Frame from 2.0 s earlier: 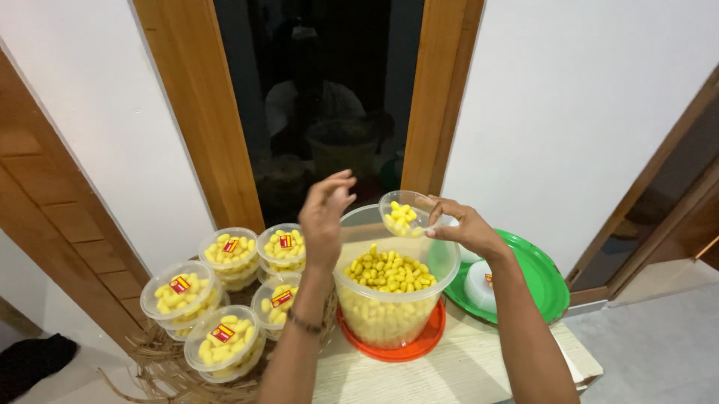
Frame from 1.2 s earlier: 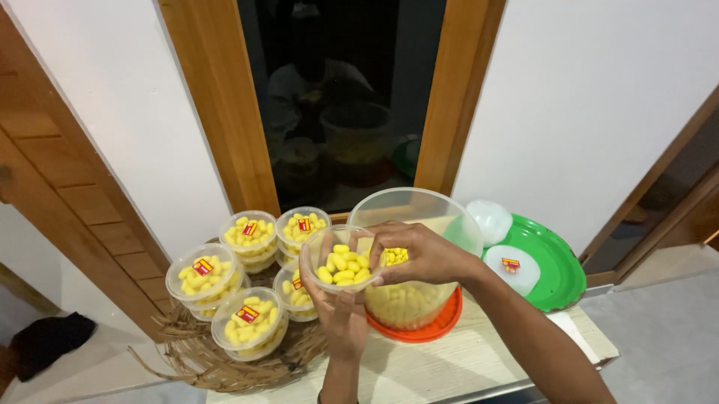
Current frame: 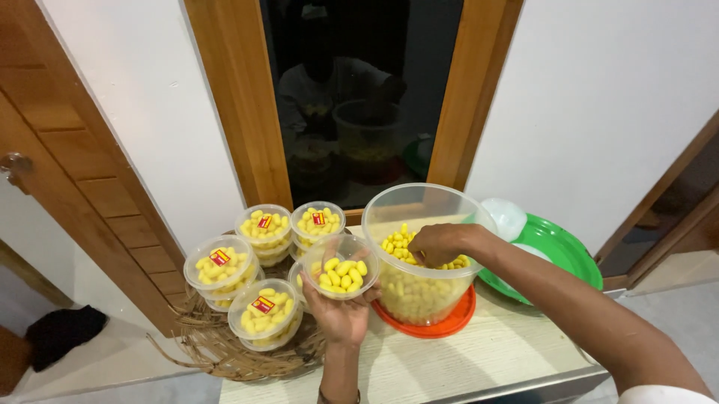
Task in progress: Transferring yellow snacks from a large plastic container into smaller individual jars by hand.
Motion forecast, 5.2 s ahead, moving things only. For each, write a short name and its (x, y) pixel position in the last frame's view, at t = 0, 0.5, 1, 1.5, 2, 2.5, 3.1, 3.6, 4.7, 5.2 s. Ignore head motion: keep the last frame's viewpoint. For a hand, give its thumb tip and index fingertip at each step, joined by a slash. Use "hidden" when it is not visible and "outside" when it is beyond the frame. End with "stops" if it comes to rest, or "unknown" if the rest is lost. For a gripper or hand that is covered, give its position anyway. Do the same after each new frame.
yellow oval snack: hidden hidden hidden hidden hidden (402, 235) (355, 248) stops
left hand: (302, 277)/(336, 241) (301, 270)/(344, 238) (303, 266)/(348, 247) (302, 268)/(346, 236) stops
right hand: (430, 259)/(428, 265) (374, 226)/(375, 224) (327, 264)/(332, 257) (378, 218)/(379, 219) (400, 284)/(399, 272) (402, 252)/(403, 247) (362, 251)/(354, 242) (358, 254)/(346, 252) (352, 258)/(340, 242) (423, 261)/(411, 253)

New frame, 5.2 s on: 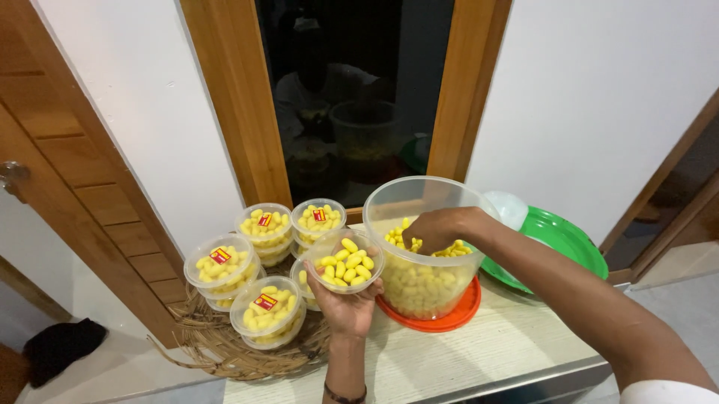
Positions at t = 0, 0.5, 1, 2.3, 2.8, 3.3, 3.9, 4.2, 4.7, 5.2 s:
yellow oval snack: hidden hidden (421, 247) (343, 251) (337, 251) hidden hidden hidden hidden hidden
right hand: (420, 258)/(409, 251) (421, 276)/(408, 260) (429, 259)/(420, 260) (348, 258)/(344, 254) (347, 253)/(340, 252) (371, 217)/(361, 218) (400, 259)/(403, 260) (394, 259)/(403, 263) (397, 252)/(399, 257) (387, 209)/(375, 200)

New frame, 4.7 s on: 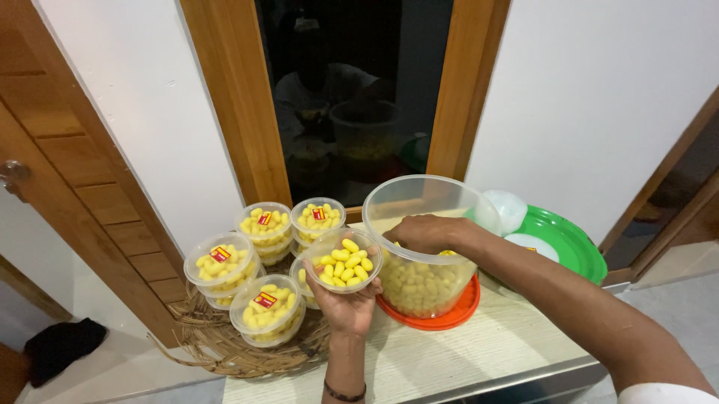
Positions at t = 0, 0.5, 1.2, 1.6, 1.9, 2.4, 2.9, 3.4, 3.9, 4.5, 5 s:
right hand: (397, 252)/(399, 256) (387, 208)/(375, 200) (345, 260)/(329, 254) (398, 225)/(395, 228) (414, 259)/(416, 263) (423, 264)/(421, 265) (421, 258)/(422, 264) (411, 243)/(418, 244) (374, 214)/(372, 213) (340, 245)/(342, 240) (399, 211)/(396, 208)

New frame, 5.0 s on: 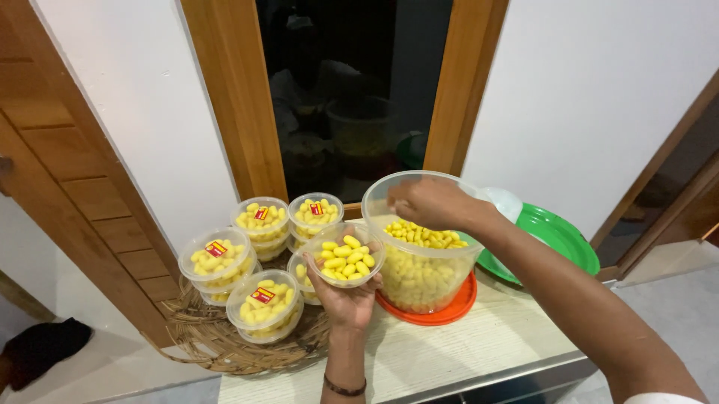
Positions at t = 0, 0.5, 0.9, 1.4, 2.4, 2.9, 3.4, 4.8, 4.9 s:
yellow oval snack: hidden hidden hidden hidden hidden (389, 192) (354, 215) hidden hidden
right hand: (395, 208)/(391, 205) (415, 252)/(413, 251) (421, 260)/(416, 260) (426, 258)/(423, 258) (396, 211)/(406, 219) (395, 196)/(391, 198) (369, 226)/(359, 222) (406, 263)/(405, 267) (413, 261)/(416, 266)

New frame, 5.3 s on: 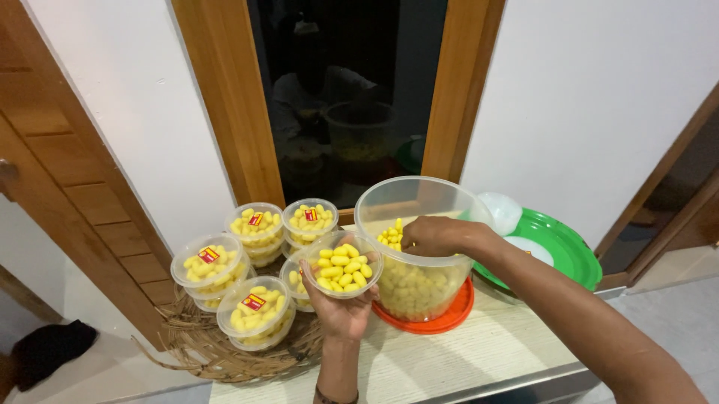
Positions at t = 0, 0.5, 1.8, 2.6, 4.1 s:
right hand: (405, 251)/(409, 261) (382, 223)/(370, 218) (405, 247)/(396, 239) (401, 261)/(414, 264) (369, 252)/(358, 247)

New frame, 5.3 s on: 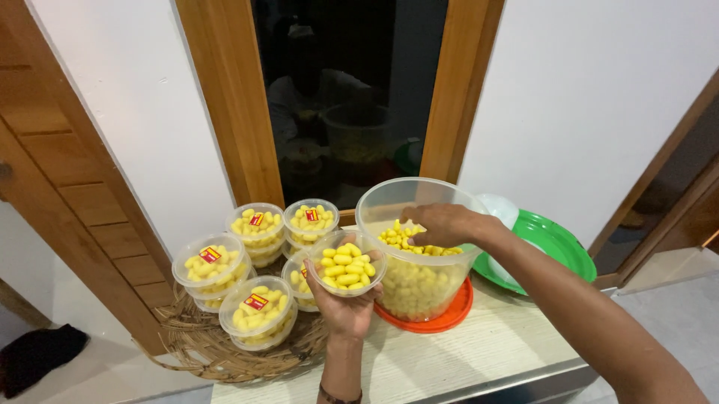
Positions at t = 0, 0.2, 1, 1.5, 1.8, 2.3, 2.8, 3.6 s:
yellow oval snack: hidden hidden hidden hidden (401, 226) (363, 240) hidden hidden
right hand: (409, 242)/(402, 223) (418, 252)/(412, 235) (426, 280)/(418, 274) (412, 252)/(409, 249) (403, 234)/(406, 231) (366, 253)/(364, 246) (377, 224)/(377, 225) (405, 283)/(396, 269)

